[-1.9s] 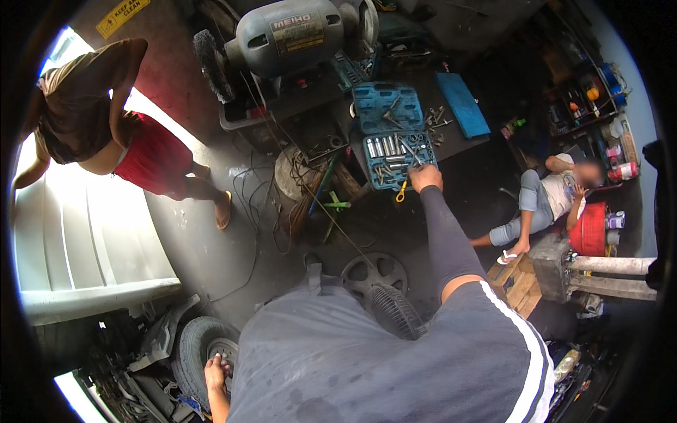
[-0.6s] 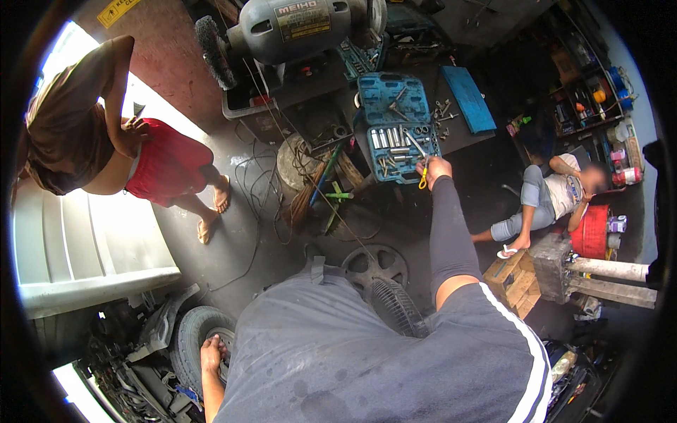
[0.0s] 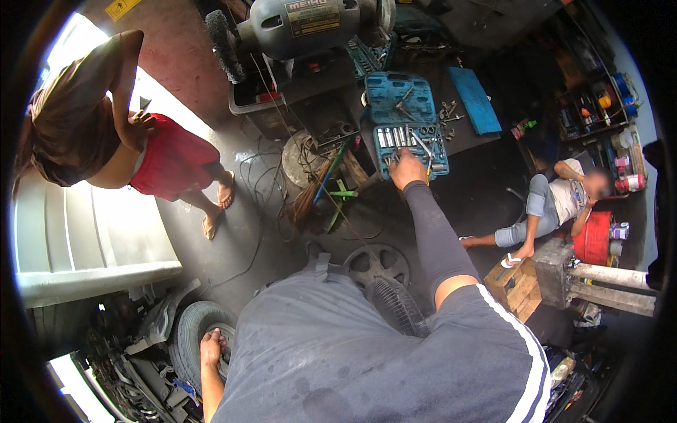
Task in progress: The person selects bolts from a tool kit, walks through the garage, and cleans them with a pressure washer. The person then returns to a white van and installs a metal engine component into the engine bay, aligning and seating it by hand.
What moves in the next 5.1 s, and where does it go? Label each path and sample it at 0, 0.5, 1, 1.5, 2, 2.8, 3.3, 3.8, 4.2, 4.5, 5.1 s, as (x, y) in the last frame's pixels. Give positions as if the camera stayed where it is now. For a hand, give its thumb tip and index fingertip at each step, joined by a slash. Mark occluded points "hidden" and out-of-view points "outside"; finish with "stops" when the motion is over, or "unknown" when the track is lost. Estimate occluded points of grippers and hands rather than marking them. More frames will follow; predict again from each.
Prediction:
handful of metal bolts: hidden hidden hidden (282, 218) (303, 233) (302, 235) (301, 234) (320, 222) (318, 225) (309, 232) (294, 244)
left hand: (217, 329)/(220, 333) (220, 332)/(223, 336) (218, 329)/(221, 333) (276, 198)/(303, 207) (275, 196)/(320, 217) (271, 197)/(319, 216) (270, 196)/(317, 215) (277, 184)/(337, 203) (274, 182)/(338, 203) (297, 203)/(326, 214) (266, 204)/(310, 217)
right hand: (394, 161)/(401, 155) (396, 162)/(402, 154) (396, 158)/(402, 157) (284, 221)/(292, 211) (403, 175)/(405, 169) (415, 151)/(409, 154) (386, 160)/(394, 159) (338, 214)/(339, 200) (330, 226)/(330, 207) (300, 257)/(291, 229) (394, 171)/(402, 172)

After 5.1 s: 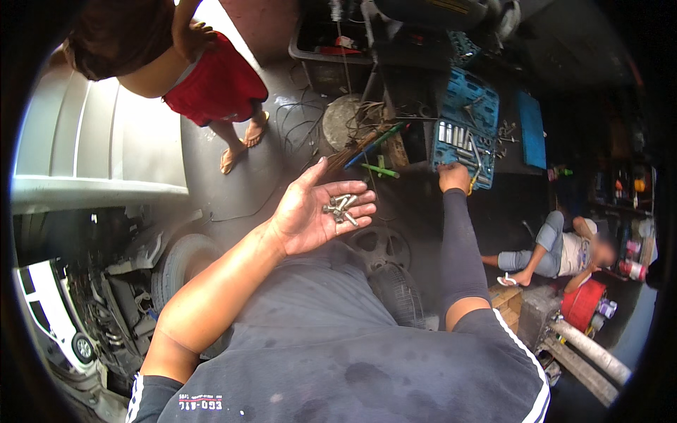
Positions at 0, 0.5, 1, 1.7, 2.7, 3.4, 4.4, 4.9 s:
handful of metal bolts: (340, 208) (298, 215) (218, 277) (226, 374) outside (372, 400) hidden hidden
left hand: (323, 157)/(364, 186) (270, 173)/(316, 189) (193, 256)/(215, 257) (218, 371)/(217, 363) outside (373, 399)/(372, 402) outside outside
right hand: (440, 166)/(446, 170) (441, 162)/(448, 166) (417, 136)/(425, 140) (230, 386)/(224, 379) (248, 361)/(243, 361) outside outside outside/(220, 421)

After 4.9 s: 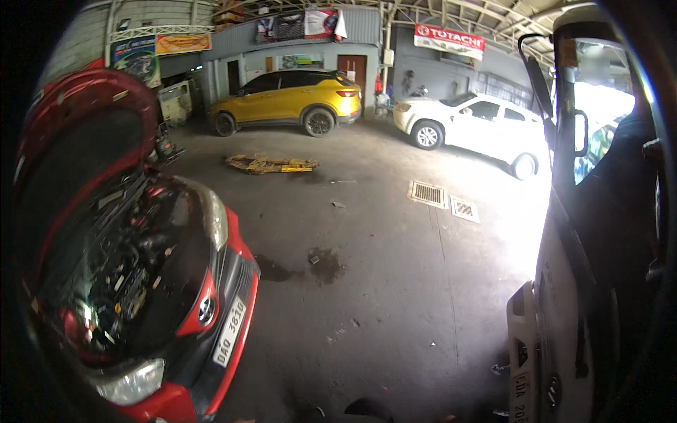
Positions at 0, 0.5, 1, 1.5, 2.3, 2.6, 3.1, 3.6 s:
left hand: (258, 419)/outside (283, 288)/(280, 296) (314, 232)/(314, 236) (340, 165)/(339, 168) (347, 143)/(346, 146) (348, 129)/(347, 131) (353, 136)/(353, 136) (367, 114)/(366, 115)
right hand: (436, 406)/(436, 406) (409, 329)/(410, 331) (400, 227)/(402, 232) (409, 236)/(409, 239) (402, 161)/(403, 164) (401, 159)/(401, 162) (388, 126)/(389, 128) (388, 130)/(388, 131)

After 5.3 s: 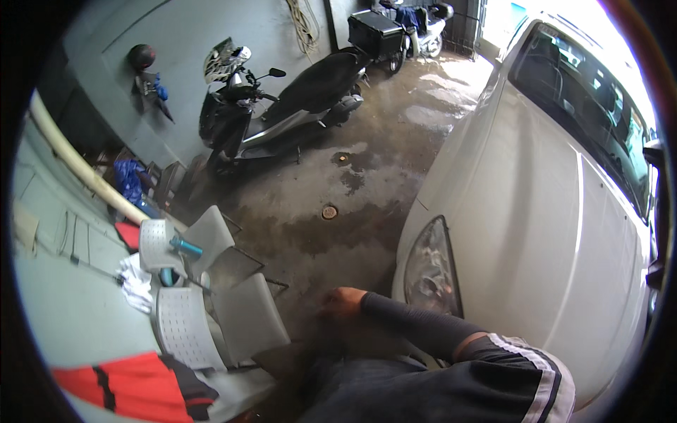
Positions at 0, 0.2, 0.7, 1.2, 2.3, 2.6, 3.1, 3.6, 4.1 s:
handful of metal bolts: hidden hidden (339, 108) (404, 65) (427, 36) (424, 31) (417, 27) (409, 23) (404, 21)
left hand: (298, 401)/(304, 410) (264, 320)/(266, 331) (337, 100)/(344, 103) (404, 63)/(411, 64) (425, 35)/(430, 36) (423, 30)/(428, 31) (413, 26)/(416, 27) (406, 22)/(409, 23) (404, 20)/(403, 22)
right hand: (330, 319)/(325, 308) (330, 240)/(331, 242) (373, 114)/(375, 118) (409, 66)/(411, 65) (431, 35)/(430, 35) (428, 30)/(427, 30) (418, 26)/(417, 27) (411, 22)/(411, 23) (404, 19)/(403, 21)

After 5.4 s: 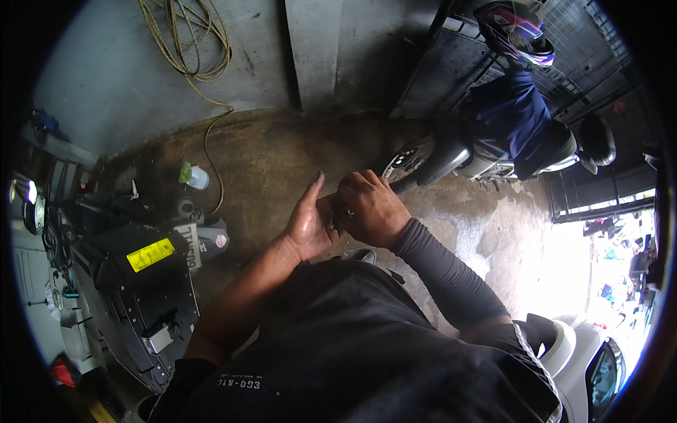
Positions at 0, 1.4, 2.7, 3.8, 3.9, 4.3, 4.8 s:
handful of metal bolts: (341, 215) (332, 201) (337, 205) (334, 211) (332, 210) (314, 217) (292, 225)
left hand: (317, 173)/(354, 194) (302, 171)/(344, 180) (304, 175)/(347, 184) (306, 172)/(349, 186) (304, 171)/(347, 185) (296, 176)/(337, 191) (267, 181)/(305, 192)
right hand: (344, 215)/(340, 205) (338, 223)/(338, 211) (337, 228)/(336, 213) (344, 219)/(337, 211) (342, 218)/(340, 212) (330, 223)/(326, 214) (308, 224)/(292, 210)

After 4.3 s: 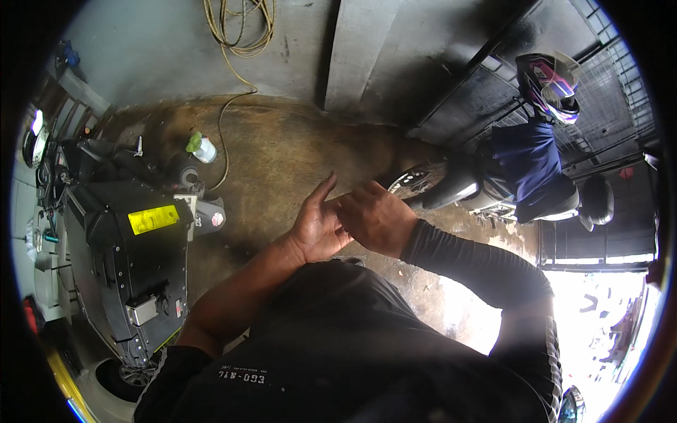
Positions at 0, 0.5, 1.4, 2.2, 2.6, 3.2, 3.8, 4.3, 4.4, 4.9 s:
handful of metal bolts: (339, 218) (316, 222) (276, 191) (295, 103) (285, 87) (250, 72) (220, 101) (199, 102) (200, 99) hidden
left hand: (331, 174)/(367, 198) (300, 172)/(336, 191) (256, 164)/(293, 170) (269, 96)/(299, 87) (261, 82)/(285, 75) (243, 67)/(258, 71) (217, 94)/(222, 99) (195, 100)/(200, 101) (195, 96)/(199, 98) (212, 99)/(215, 101)
right hand: (352, 227)/(350, 217) (331, 224)/(319, 207) (283, 204)/(280, 192) (303, 109)/(303, 100) (287, 92)/(293, 89) (246, 68)/(259, 69) (216, 81)/(225, 80) (217, 94)/(223, 93) (225, 94)/(232, 94) (285, 88)/(296, 90)

